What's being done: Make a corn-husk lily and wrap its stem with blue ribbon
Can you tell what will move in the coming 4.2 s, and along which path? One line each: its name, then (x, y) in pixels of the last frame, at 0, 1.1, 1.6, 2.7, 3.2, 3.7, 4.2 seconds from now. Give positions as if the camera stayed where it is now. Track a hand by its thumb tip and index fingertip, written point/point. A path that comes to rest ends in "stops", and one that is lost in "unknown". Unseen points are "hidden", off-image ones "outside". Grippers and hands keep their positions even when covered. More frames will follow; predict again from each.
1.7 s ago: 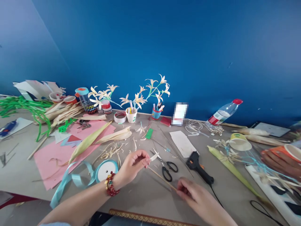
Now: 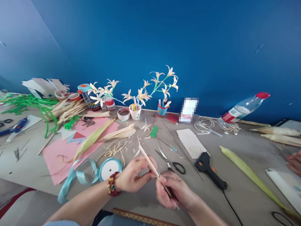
small corn-husk petal: (159, 178) (155, 169) (154, 156) (153, 154) (156, 165) (155, 156) (156, 167)
wooden stick: (157, 175) (154, 166) (192, 160) (180, 154) (152, 162) (171, 151) (154, 165)
left hand: (155, 176)/(157, 177) (152, 169)/(154, 170) (149, 159)/(148, 162) (149, 157)/(147, 160) (152, 167)/(154, 167) (150, 158)/(148, 160) (151, 167)/(154, 168)
right hand: (159, 174)/(164, 197) (156, 167)/(165, 186) (184, 168)/(183, 189) (179, 159)/(179, 178) (157, 164)/(165, 180) (177, 157)/(177, 175) (158, 166)/(168, 183)

